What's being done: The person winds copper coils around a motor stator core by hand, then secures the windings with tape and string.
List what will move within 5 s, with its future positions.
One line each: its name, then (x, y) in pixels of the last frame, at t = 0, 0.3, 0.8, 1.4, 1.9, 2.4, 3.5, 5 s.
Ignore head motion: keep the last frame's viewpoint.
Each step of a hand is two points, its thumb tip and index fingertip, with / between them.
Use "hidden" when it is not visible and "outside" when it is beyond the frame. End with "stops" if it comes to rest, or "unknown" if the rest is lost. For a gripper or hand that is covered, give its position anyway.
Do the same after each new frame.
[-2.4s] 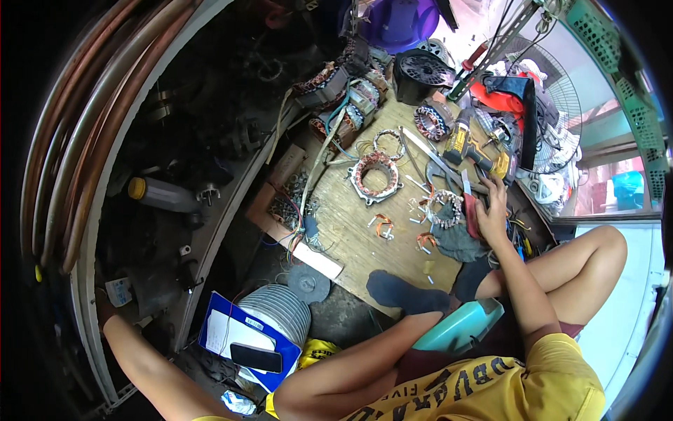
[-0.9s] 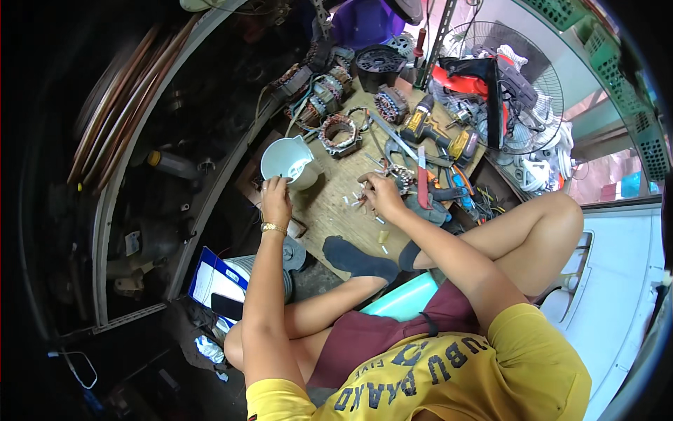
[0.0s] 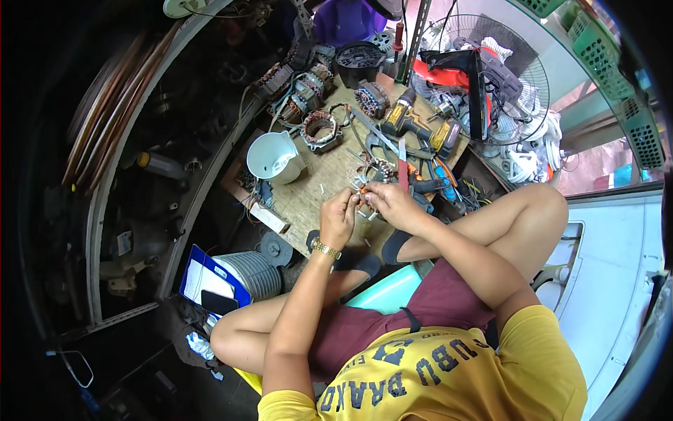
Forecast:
copper coil piece with white insulation: (363, 198) (362, 196) (362, 185) (370, 191) (368, 184) (380, 174) (368, 176) (373, 189)
left hand: (358, 198)/(355, 200) (351, 195)/(356, 211) (362, 186)/(358, 196) (366, 192)/(355, 188) (349, 183)/(352, 206) (373, 193)/(365, 180) (357, 184)/(361, 189) (367, 187)/(361, 188)
right hand: (366, 196)/(363, 195) (368, 195)/(363, 188) (369, 182)/(365, 176) (372, 188)/(369, 192) (380, 181)/(380, 173) (379, 170)/(378, 175) (374, 180)/(374, 172) (375, 181)/(372, 196)

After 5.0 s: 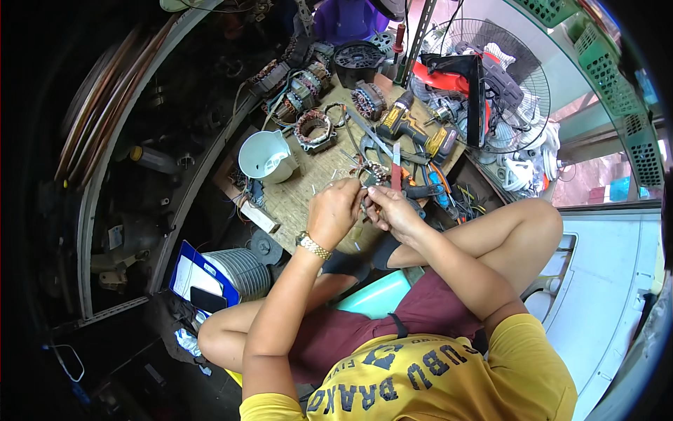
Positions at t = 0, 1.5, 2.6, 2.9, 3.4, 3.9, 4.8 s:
copper coil piece with white insulation: (365, 195) (353, 186) (268, 168) stops
copper coil piece with white insulation: hidden (355, 207) (345, 191) (348, 187) (351, 186) stops
left hand: (359, 193)/(352, 194) (336, 198)/(343, 211) (344, 194)/(339, 186) (345, 187)/(339, 183) (345, 179)/(349, 192) (343, 184)/(345, 181) (353, 190)/(348, 186)
right hand: (367, 187)/(363, 202) (360, 188)/(364, 181) (351, 195)/(345, 179) (353, 190)/(351, 183) (358, 186)/(354, 181) (362, 183)/(360, 178) (362, 190)/(361, 183)

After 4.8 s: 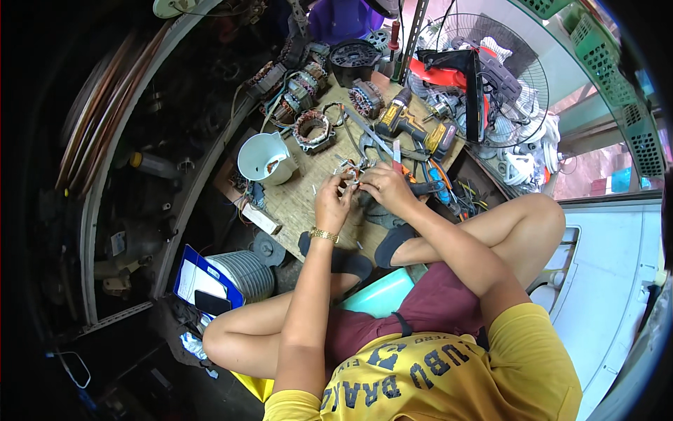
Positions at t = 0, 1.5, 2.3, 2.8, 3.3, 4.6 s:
left hand: (353, 188)/(347, 185) (354, 191)/(350, 188) (338, 192)/(342, 191) (352, 183)/(353, 182) (358, 183)/(354, 189) (353, 194)/(351, 197)
right hand: (361, 188)/(360, 181) (362, 181)/(365, 182) (360, 181)/(360, 185) (359, 179)/(358, 180) (370, 177)/(369, 173) (364, 178)/(365, 178)

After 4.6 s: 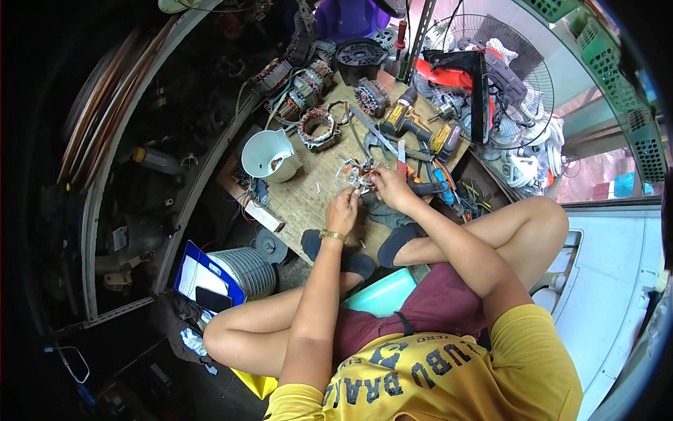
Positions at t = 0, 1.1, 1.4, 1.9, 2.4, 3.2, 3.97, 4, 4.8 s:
copper coil piece with white insulation: (364, 184) (372, 182) (363, 187) (367, 182) (366, 184) (389, 172) (285, 130) (280, 133) (272, 161)
left hand: (361, 192)/(359, 196) (369, 194)/(368, 193) (365, 199)/(366, 194) (369, 200)/(364, 198) (353, 190)/(353, 189) (351, 179)/(351, 172) (376, 205)/(370, 183) (375, 205)/(369, 183) (357, 177)/(360, 175)
right hand: (373, 177)/(373, 177) (373, 179)/(372, 178) (370, 181)/(373, 181) (371, 180)/(372, 176) (376, 178)/(378, 174) (393, 175)/(391, 163) (297, 131)/(294, 106) (297, 123)/(295, 96) (367, 161)/(369, 155)

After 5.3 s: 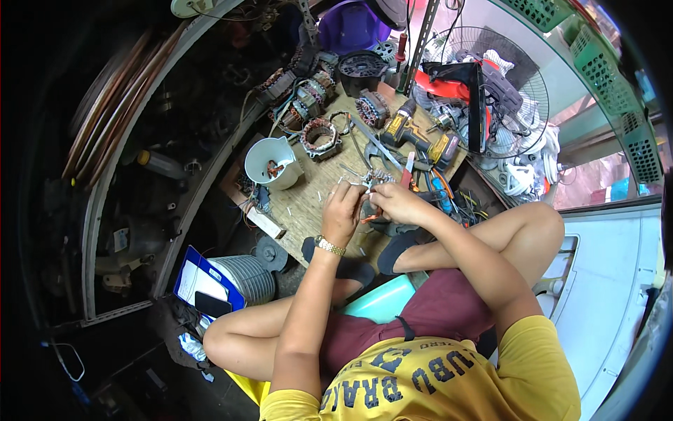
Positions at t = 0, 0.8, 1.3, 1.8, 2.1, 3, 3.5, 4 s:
copper coil piece with white insulation: (367, 205) (370, 208) (374, 209) (268, 170) hidden hidden hidden hidden
small copper wire bundle: hidden hidden hidden (339, 220) (355, 197) (361, 202) (367, 206) (360, 213)
left hand: (364, 196)/(361, 189) (364, 201)/(369, 212) (356, 205)/(357, 208) (346, 219)/(343, 213) (355, 204)/(352, 197) (359, 203)/(361, 214) (360, 207)/(361, 215) (359, 215)/(356, 217)
right hand: (369, 196)/(375, 205) (374, 212)/(382, 211) (374, 213)/(378, 211) (325, 151)/(334, 137) (380, 194)/(384, 178) (369, 203)/(366, 196) (377, 200)/(376, 217) (368, 225)/(372, 219)

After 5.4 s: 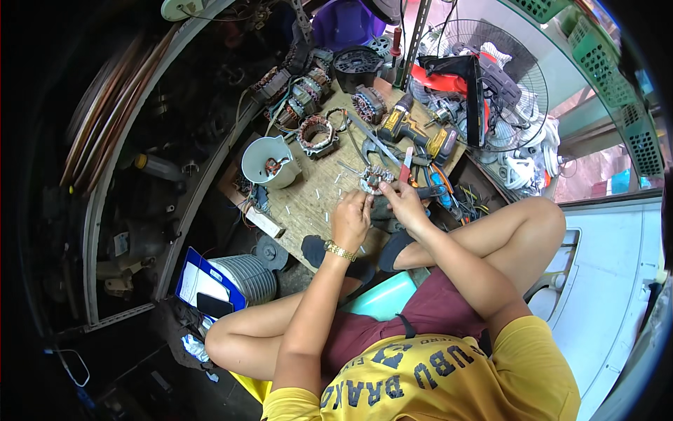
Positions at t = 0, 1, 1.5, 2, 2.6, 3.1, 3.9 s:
small copper wire bundle: (372, 194) (372, 235) (352, 199) (316, 118) hidden hidden hidden
ring of copper windings with white insulation: (375, 181) (374, 182) (374, 182) (374, 182) (375, 185) (369, 199) (355, 205)
left hand: (367, 199)/(364, 203) (366, 242)/(362, 241) (345, 210)/(345, 204) (343, 223)/(340, 219) (366, 191)/(367, 185) (344, 187)/(350, 187) (331, 184)/(342, 190)
right hand: (376, 186)/(378, 192) (376, 234)/(369, 238) (358, 200)/(359, 200) (320, 134)/(320, 125) (384, 163)/(376, 162) (376, 174)/(371, 180) (361, 179)/(359, 186)

